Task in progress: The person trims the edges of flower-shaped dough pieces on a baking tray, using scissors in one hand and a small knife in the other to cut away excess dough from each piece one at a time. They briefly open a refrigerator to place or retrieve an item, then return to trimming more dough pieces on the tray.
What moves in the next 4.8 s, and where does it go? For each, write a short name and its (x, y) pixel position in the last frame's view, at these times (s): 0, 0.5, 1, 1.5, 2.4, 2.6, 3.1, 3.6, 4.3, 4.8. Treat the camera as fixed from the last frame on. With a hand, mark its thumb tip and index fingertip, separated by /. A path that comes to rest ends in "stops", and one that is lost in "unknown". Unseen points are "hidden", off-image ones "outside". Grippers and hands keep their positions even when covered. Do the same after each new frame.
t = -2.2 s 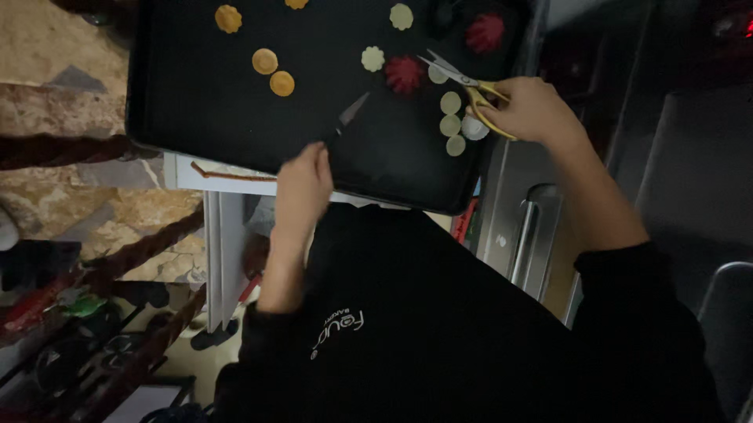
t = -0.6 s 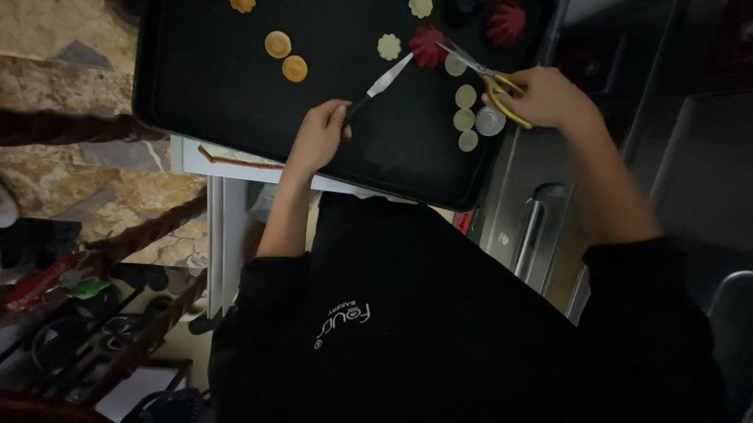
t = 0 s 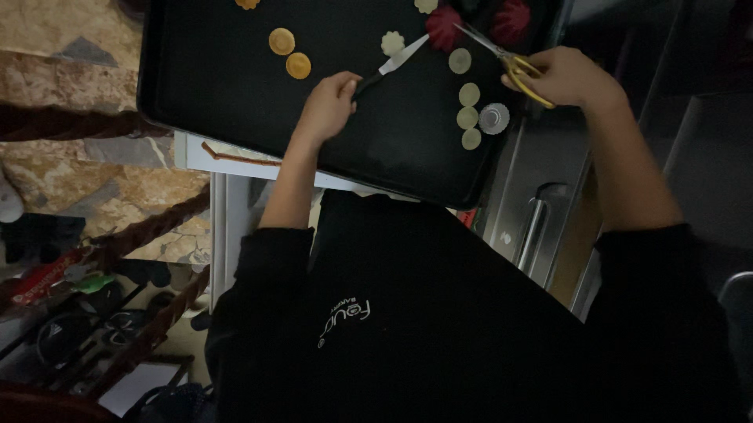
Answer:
yellow-handled scissors: (505, 58) (493, 65) (494, 108) (478, 101) (477, 190) (474, 180) (471, 170) (474, 174) (494, 209) (494, 215)
small black-handled palette knife: (384, 71) (398, 82) (357, 121) (360, 117) (380, 180) (377, 172) (378, 167) (377, 156) (401, 171) (400, 175)
red fluted tart mold: (445, 28) (429, 154) (429, 154) (429, 154) (427, 160) (425, 151) (429, 142) (431, 144) (446, 186) (449, 190)
red fluted tart mold: hidden (442, 50) (429, 80) (423, 75) hidden hidden hidden hidden hidden hidden
pale flower-shaped dough piece: hidden (440, 56) (407, 109) stops
left hand: (353, 78)/(364, 80) (365, 93)/(378, 94) (328, 143)/(332, 137) (332, 146)/(335, 136) (351, 190)/(357, 185) (348, 188)/(353, 184) (347, 182)/(353, 179) (347, 164)/(352, 161) (371, 161)/(372, 165) (376, 169)/(376, 167)
right hand: (503, 80)/(520, 73) (502, 83)/(512, 73) (502, 141)/(524, 120) (486, 122)/(504, 122) (481, 222)/(502, 198) (471, 211)/(489, 197) (466, 205)/(498, 179) (475, 211)/(500, 185) (505, 240)/(522, 205) (503, 246)/(527, 212)

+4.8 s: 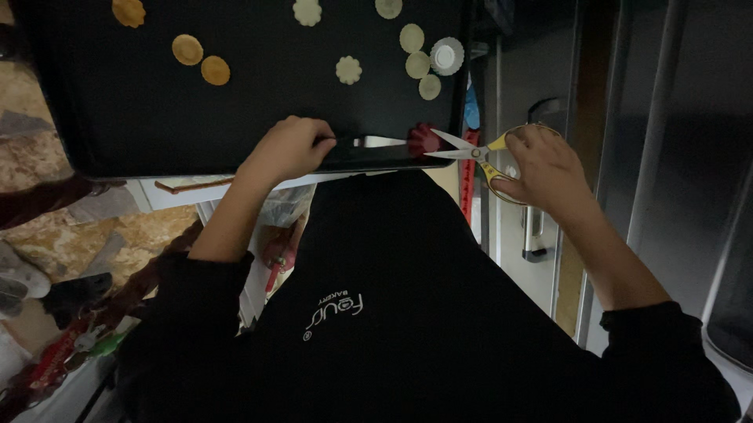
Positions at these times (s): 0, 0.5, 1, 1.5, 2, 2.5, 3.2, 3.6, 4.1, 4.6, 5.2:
yellow-handled scissors: (478, 154) (485, 154) (490, 159) (490, 156) (486, 152) (491, 150) (491, 150) (492, 146) (495, 146) (497, 142) (478, 143)
small black-handled palette knife: (361, 142) (367, 145) (370, 144) (374, 144) (396, 140) (382, 144) (383, 136) (393, 128) (404, 132) (373, 130) (387, 134)
red fluted tart mold: (422, 141) (429, 141) (432, 142) (437, 140) (435, 131) (440, 131) (442, 129) (441, 128) (436, 126) stops
left hand: (332, 144)/(334, 142) (337, 147)/(340, 146) (339, 145)/(342, 145) (343, 143)/(348, 144) (366, 141)/(367, 141) (346, 156)/(358, 135) (346, 144)/(363, 129) (354, 133)/(376, 117) (356, 138)/(385, 117) (329, 143)/(352, 123) (353, 146)/(366, 129)
right hand: (495, 185)/(513, 140) (498, 186)/(516, 143) (504, 190)/(523, 148) (503, 193)/(522, 148) (502, 186)/(520, 146) (505, 184)/(523, 144) (504, 184)/(523, 142) (508, 180)/(527, 137) (507, 179)/(523, 138) (505, 180)/(530, 128) (494, 181)/(520, 129)

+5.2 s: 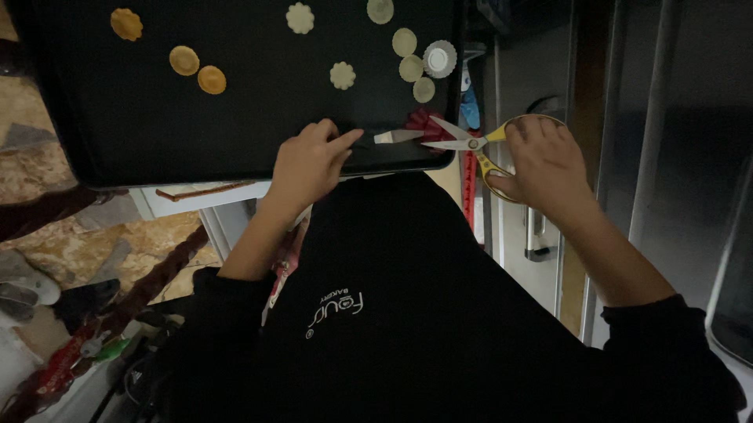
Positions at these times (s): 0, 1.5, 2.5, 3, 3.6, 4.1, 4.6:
yellow-handled scissors: (474, 143) (482, 190) (495, 52) (473, 5) (473, 173) (463, 173) (485, 165)
small black-handled palette knife: (382, 137) (410, 152) (330, 121) (326, 140) (373, 150) (389, 146) (424, 132)
red fluted tart mold: (426, 127) (407, 124) stops
red fluted tart mold: hidden (442, 141) outside hidden hidden hidden hidden
red fluted tart mold: hidden hidden (423, 123) (423, 123) (423, 123) (427, 125) (440, 124)
left hand: (349, 150)/(361, 133) (378, 174)/(382, 153) (310, 159)/(306, 135) (308, 176)/(302, 154) (349, 170)/(346, 162) (365, 165)/(364, 163) (400, 152)/(393, 155)
right hand: (490, 181)/(515, 130) (475, 217)/(496, 200) (485, 77)/(503, 75) (462, 35)/(481, 36) (473, 201)/(492, 188) (456, 205)/(482, 182) (483, 194)/(503, 184)

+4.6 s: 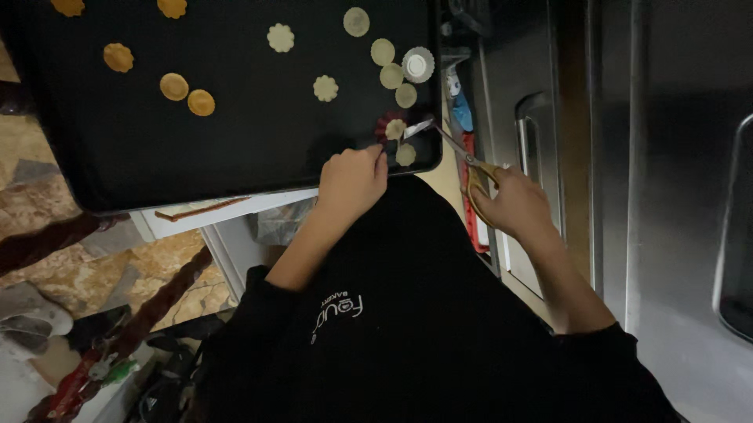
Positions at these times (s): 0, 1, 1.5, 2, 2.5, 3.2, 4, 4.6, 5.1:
yellow-handled scissors: (472, 162) (485, 102) outside (471, 147) (475, 167) (475, 159) (441, 177) (429, 139) (411, 140)
small black-handled palette knife: (406, 134) (302, 152) (316, 154) (351, 164) (342, 165) (354, 160) (362, 168) (330, 152) (303, 156)
red fluted tart mold: (389, 127) (389, 127) (389, 127) (389, 127) (393, 134) (399, 117) (399, 118) (370, 115) (349, 123)
red fluted tart mold: (424, 126) (421, 94) hidden hidden hidden hidden hidden hidden hidden
pale flower-shaped dough piece: (395, 129) (395, 129) (395, 129) (395, 129) (415, 136) (415, 131) (399, 149) stops
pale round dough piece: (406, 95) (406, 95) (406, 95) (406, 95) (406, 95) (406, 95) (406, 95) (386, 95) (351, 103)
left hand: (384, 156)/(379, 159) (283, 189)/(281, 178) (298, 192)/(296, 182) (328, 191)/(329, 184) (323, 191)/(322, 185) (332, 182)/(332, 178) (342, 201)/(340, 192) (314, 179)/(312, 174) (296, 186)/(293, 178)
right hand: (472, 191)/(491, 179) (502, 128)/(517, 113) outside (477, 172)/(492, 158) (483, 193)/(495, 176) (472, 188)/(493, 168) (448, 209)/(459, 188) (440, 177)/(460, 146) (418, 176)/(440, 143)

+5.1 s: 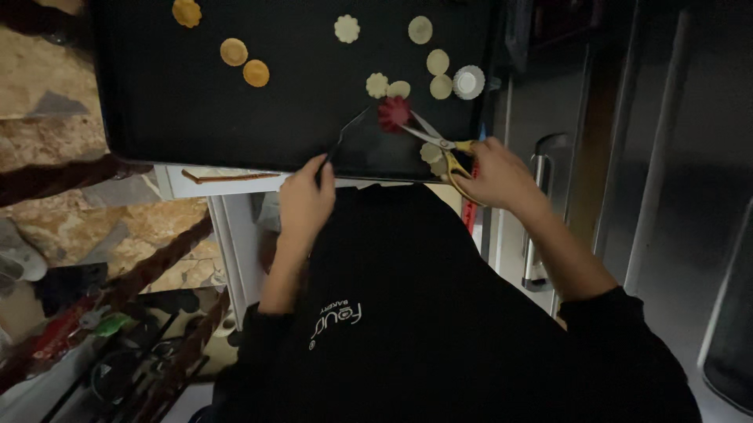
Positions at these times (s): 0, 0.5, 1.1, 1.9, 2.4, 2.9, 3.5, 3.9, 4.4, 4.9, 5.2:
yellow-handled scissors: (445, 145) (432, 154) (430, 147) (422, 144) (421, 150) (420, 148) (439, 167) (441, 165) (438, 166) (441, 175) (457, 175)
small black-handled palette knife: (340, 137) (336, 163) (322, 168) (315, 192) (307, 185) (327, 194) (327, 210) (335, 216) (340, 215) (345, 208) (346, 212)
red fluted tart mold: (394, 114) (376, 132) (371, 125) (360, 146) (350, 149) (380, 166) (379, 172) (378, 173) (382, 172) (399, 179) (399, 177)
left hand: (327, 165)/(325, 158) (314, 191)/(314, 183) (308, 195)/(307, 172) (296, 220)/(295, 198) (287, 219)/(287, 200) (304, 224)/(303, 201) (308, 237)/(308, 217) (320, 245)/(316, 227) (326, 244)/(322, 224) (326, 236)/(325, 215) (325, 240)/(324, 218)
right hand: (446, 180)/(471, 153) (443, 186)/(461, 152) (441, 184)/(461, 150) (441, 172)/(450, 136) (438, 175)/(444, 138) (434, 175)/(440, 140) (463, 185)/(463, 164) (459, 185)/(464, 167) (456, 187)/(456, 168) (456, 196)/(458, 170) (475, 197)/(477, 173)

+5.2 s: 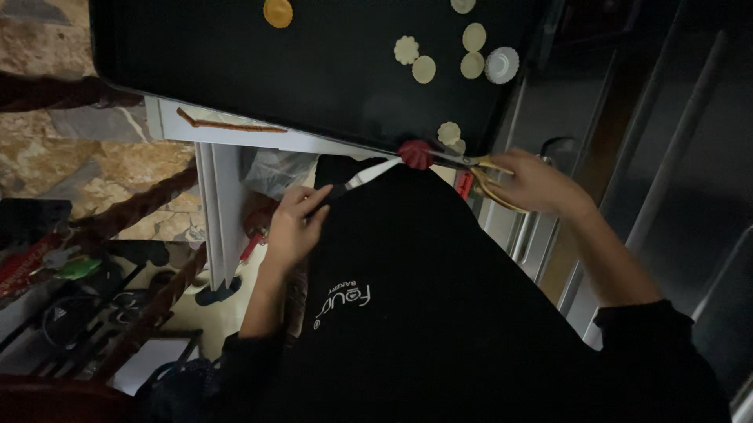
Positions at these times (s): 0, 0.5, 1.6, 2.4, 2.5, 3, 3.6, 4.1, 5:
yellow-handled scissors: (468, 162) (468, 167) (450, 162) (493, 159) (485, 155) (474, 90) outside (507, 120) (476, 147)
small black-handled palette knife: (352, 183) (358, 197) (369, 162) (363, 147) (362, 146) (319, 126) (311, 122) (338, 194) (359, 132)
red fluted tart mold: (415, 154) (416, 152) (410, 151) (406, 151) (406, 151) (406, 151) (406, 151) (406, 151) (431, 122)
red fluted tart mold: hidden hidden (410, 137) (426, 122) (427, 121) (407, 50) outside hidden hidden
pale flower-shaped dough piece: hidden hidden hidden (427, 123) (427, 123) (406, 98) (374, 59) stops
left hand: (326, 209)/(328, 186) (338, 224)/(338, 200) (346, 191)/(348, 168) (340, 178)/(342, 151) (340, 177)/(341, 150) (301, 164)/(298, 137) (296, 163)/(291, 134) (314, 214)/(317, 197) (340, 157)/(339, 137)
right hand: (484, 187)/(488, 163) (482, 191)/(487, 169) (450, 190)/(463, 179) (492, 183)/(503, 181) (490, 177)/(500, 179) (479, 125)/(505, 92) outside/(560, 2) (513, 164)/(539, 124) (473, 177)/(495, 176)

